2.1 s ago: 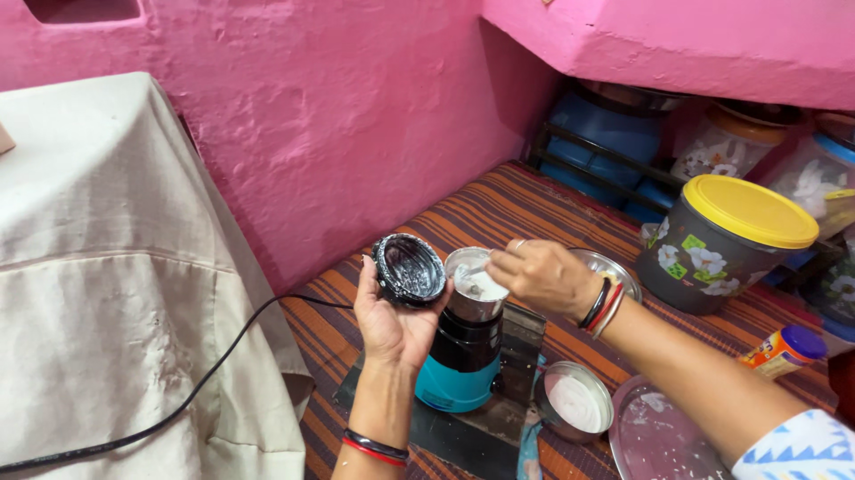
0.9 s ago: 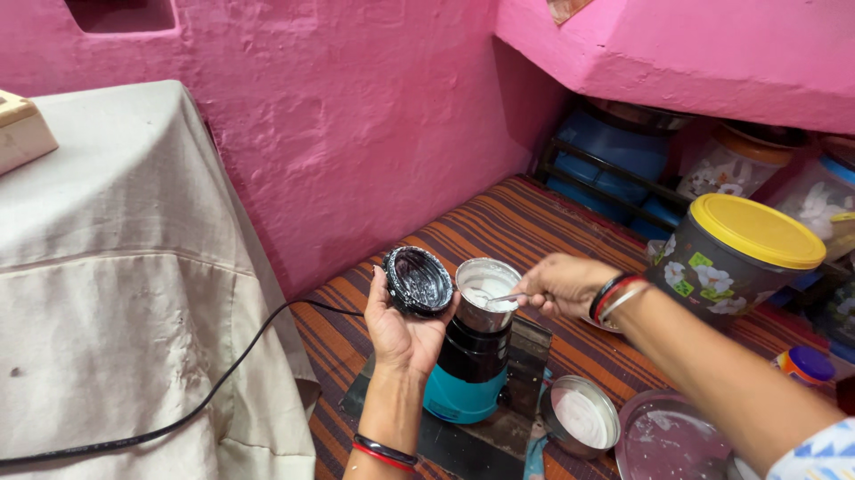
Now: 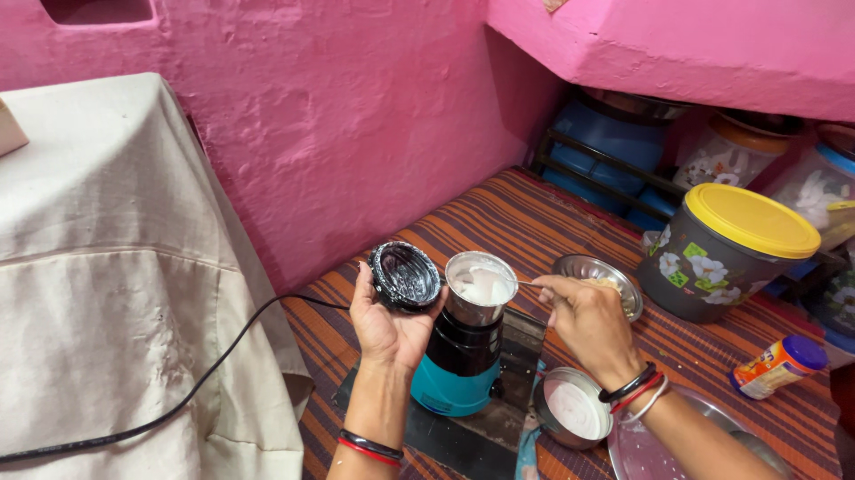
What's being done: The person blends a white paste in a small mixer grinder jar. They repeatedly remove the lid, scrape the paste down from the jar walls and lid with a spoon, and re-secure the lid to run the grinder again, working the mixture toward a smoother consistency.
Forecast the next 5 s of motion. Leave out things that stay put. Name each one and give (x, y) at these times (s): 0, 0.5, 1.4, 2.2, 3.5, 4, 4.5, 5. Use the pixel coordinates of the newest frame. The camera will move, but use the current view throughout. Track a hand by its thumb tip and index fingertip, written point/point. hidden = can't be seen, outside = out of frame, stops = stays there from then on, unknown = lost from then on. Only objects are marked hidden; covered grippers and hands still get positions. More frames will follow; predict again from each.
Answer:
small steel spoon: (522, 283) (495, 265) (510, 284) (486, 269) (501, 273) (507, 288) (526, 274) (510, 278)
right hand: (554, 293)/(534, 277) (512, 265)/(499, 258) (547, 271)/(526, 268) (524, 272)/(503, 263) (501, 253)/(500, 263) (532, 268)/(520, 274) (556, 283)/(547, 272) (521, 268)/(516, 266)

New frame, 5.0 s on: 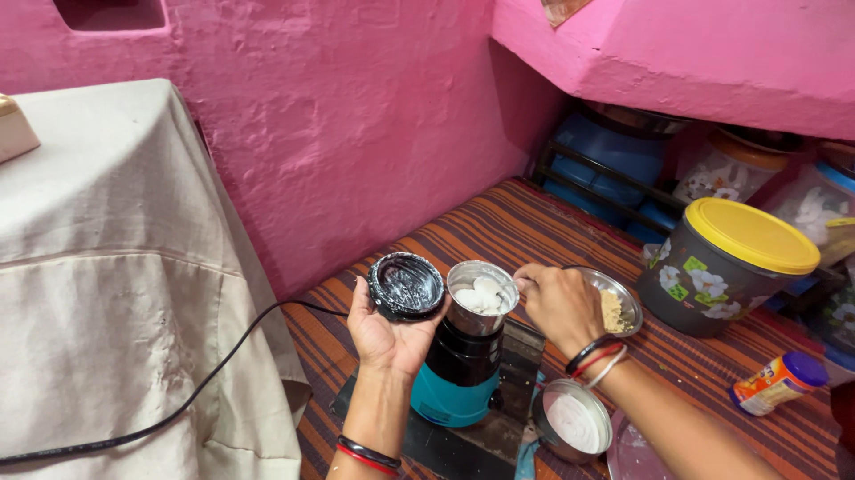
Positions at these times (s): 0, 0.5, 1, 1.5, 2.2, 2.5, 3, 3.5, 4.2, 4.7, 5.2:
small steel spoon: (512, 288) (500, 306) (486, 286) (516, 284) (498, 277) (519, 284) (493, 303) (495, 291) (504, 293) (513, 279) (504, 299)
right hand: (523, 278)/(517, 277) (525, 300)/(510, 295) (509, 288)/(499, 286) (525, 261)/(519, 279) (533, 282)/(510, 271) (541, 280)/(528, 278) (523, 302)/(505, 292) (537, 294)/(508, 282) (522, 282)/(510, 282) (533, 276)/(523, 272) (549, 295)/(520, 289)

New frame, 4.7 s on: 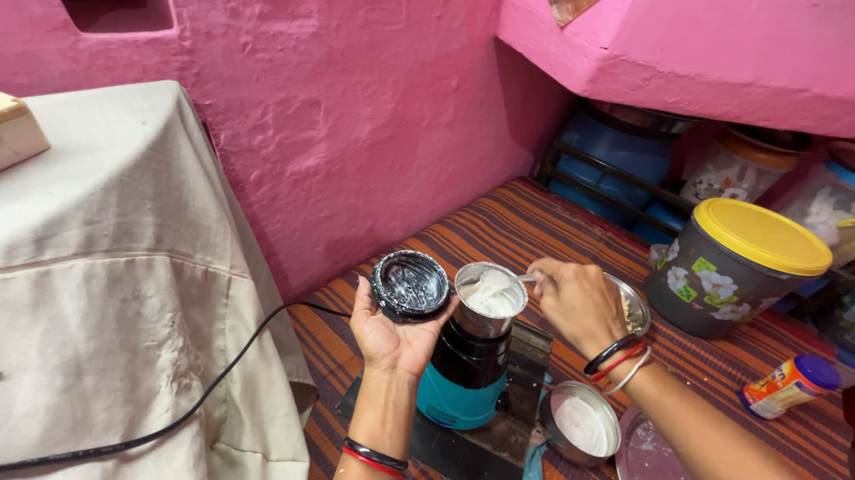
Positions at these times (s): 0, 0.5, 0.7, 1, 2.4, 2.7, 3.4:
small steel spoon: (520, 279) (510, 298) (518, 307) (512, 296) (519, 298) (516, 284) (528, 293)
right hand: (540, 276)/(530, 272) (556, 295)/(527, 289) (552, 297)/(527, 288) (530, 285)/(520, 286) (550, 300)/(522, 291) (538, 277)/(528, 272) (550, 303)/(545, 293)

